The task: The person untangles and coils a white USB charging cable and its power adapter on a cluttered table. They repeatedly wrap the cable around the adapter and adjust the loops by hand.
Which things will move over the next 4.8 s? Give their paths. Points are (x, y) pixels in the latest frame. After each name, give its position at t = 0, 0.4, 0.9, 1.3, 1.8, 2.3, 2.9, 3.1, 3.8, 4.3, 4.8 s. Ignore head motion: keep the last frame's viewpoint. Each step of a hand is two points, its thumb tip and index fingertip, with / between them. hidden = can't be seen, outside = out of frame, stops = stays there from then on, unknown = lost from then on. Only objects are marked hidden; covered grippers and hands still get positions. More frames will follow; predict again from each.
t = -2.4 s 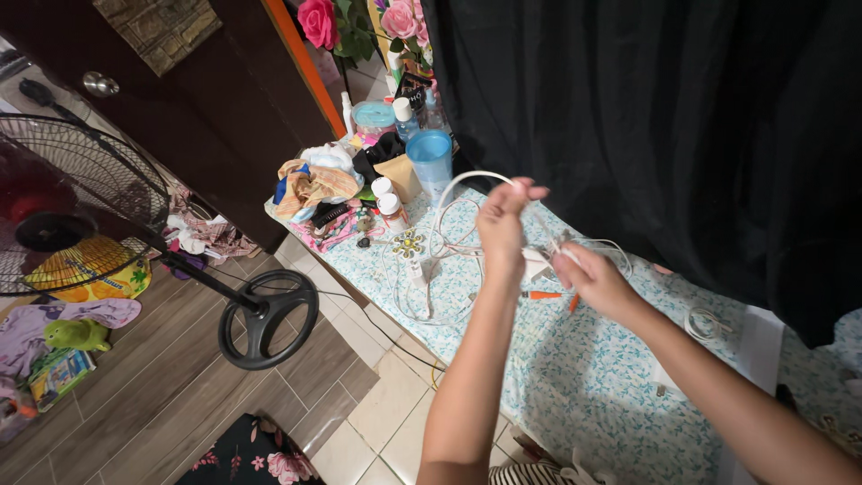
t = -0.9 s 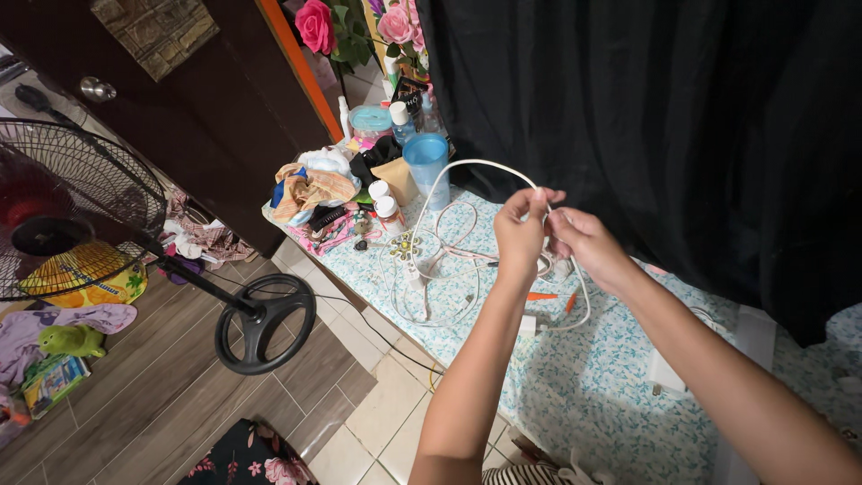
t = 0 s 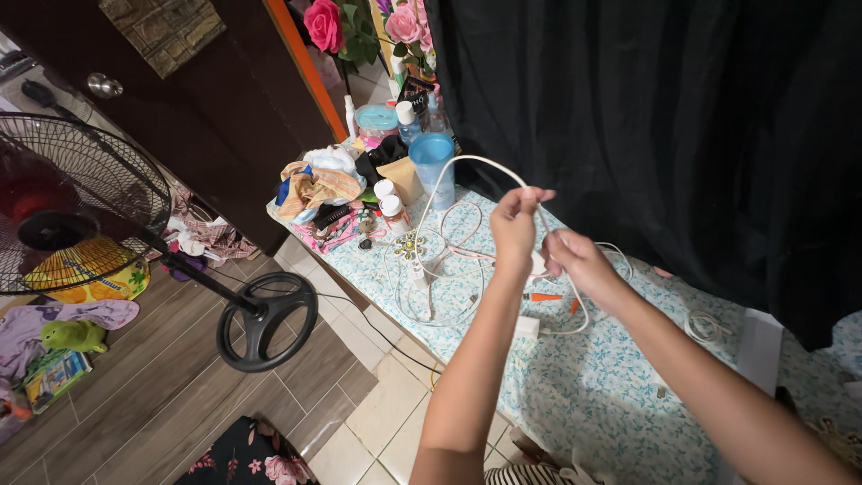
white power adapter with USB cable: (544, 222) (533, 242) (544, 266) (563, 246) (548, 262) (555, 269) (555, 278) (550, 285) (558, 292) (557, 301) (551, 294)
small crumpled white wipe: hidden hidden hidden hidden hidden hidden (570, 251) (570, 253) (570, 266) (574, 275) (601, 285)
left hand: (530, 188)/(540, 193) (490, 184)/(502, 183) (555, 224)/(569, 228) (547, 194)/(557, 196) (502, 184)/(510, 186) (482, 186)/(493, 186) (581, 289)/(560, 275) (579, 296)/(561, 285) (578, 307)/(550, 282) (585, 314)/(563, 288) (581, 310)/(563, 280)
right hand: (551, 235)/(546, 257) (561, 279)/(559, 297) (562, 237)/(559, 258) (570, 251)/(564, 274) (555, 271)/(549, 293) (558, 275)/(547, 288) (573, 235)/(564, 241) (565, 247)/(550, 256) (557, 265)/(547, 268) (567, 286)/(547, 275) (591, 296)/(587, 252)

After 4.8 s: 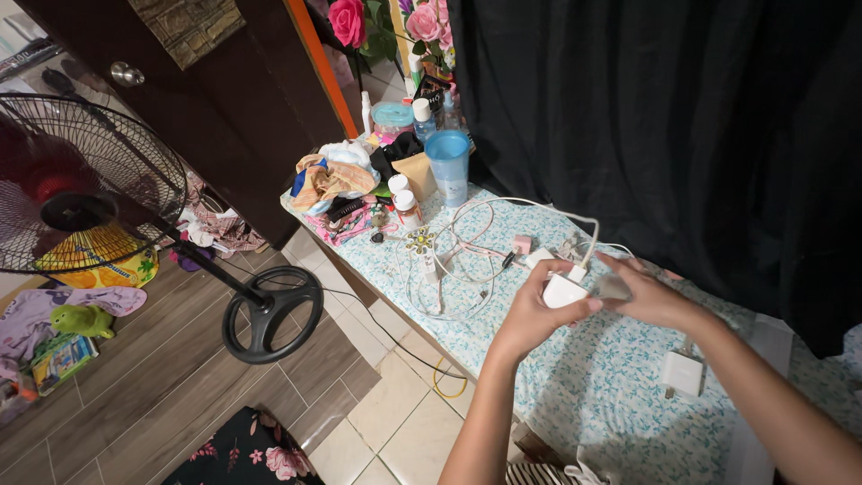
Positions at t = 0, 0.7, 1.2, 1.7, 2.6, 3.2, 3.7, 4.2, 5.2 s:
white power adapter with USB cable: (564, 290) (556, 336) (523, 330) (541, 323) (538, 343) (540, 335) (537, 327) (545, 322) (605, 346)
small crumpled white wipe: (612, 287) (608, 324) (608, 324) (608, 324) (608, 324) (608, 324) (608, 324) hidden hidden
left hand: (594, 306)/(576, 277) (561, 281)/(576, 304) (509, 267)/(527, 273) (520, 256)/(542, 253) (574, 286)/(590, 306) (493, 257)/(533, 243) (483, 254)/(503, 257) (517, 250)/(538, 237) (642, 272)/(643, 317)
right hand: (602, 298)/(598, 254) (570, 253)/(564, 240) (597, 224)/(591, 214) (579, 305)/(550, 295) (596, 297)/(595, 290) (614, 241)/(599, 243) (611, 260)/(605, 254) (620, 312)/(590, 296) (652, 287)/(663, 272)

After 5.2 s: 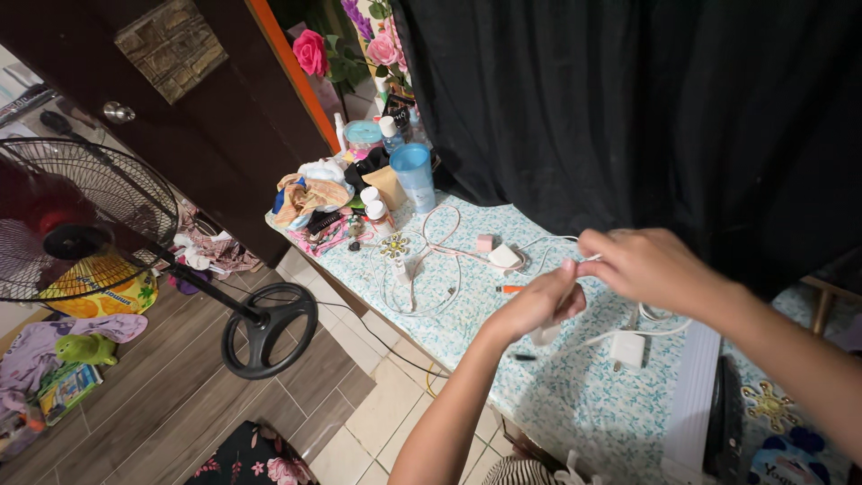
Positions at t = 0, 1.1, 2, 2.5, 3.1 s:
white power adapter with USB cable: (547, 327) (560, 320) (546, 258) (552, 267) (565, 278)
left hand: (573, 257)/(583, 300) (534, 243)/(557, 247) (567, 260)/(560, 271) (576, 278)/(565, 276) (586, 289)/(568, 302)
right hand: (582, 270)/(593, 255) (618, 249)/(611, 250) (571, 307)/(571, 306) (579, 306)/(578, 293) (602, 254)/(608, 249)

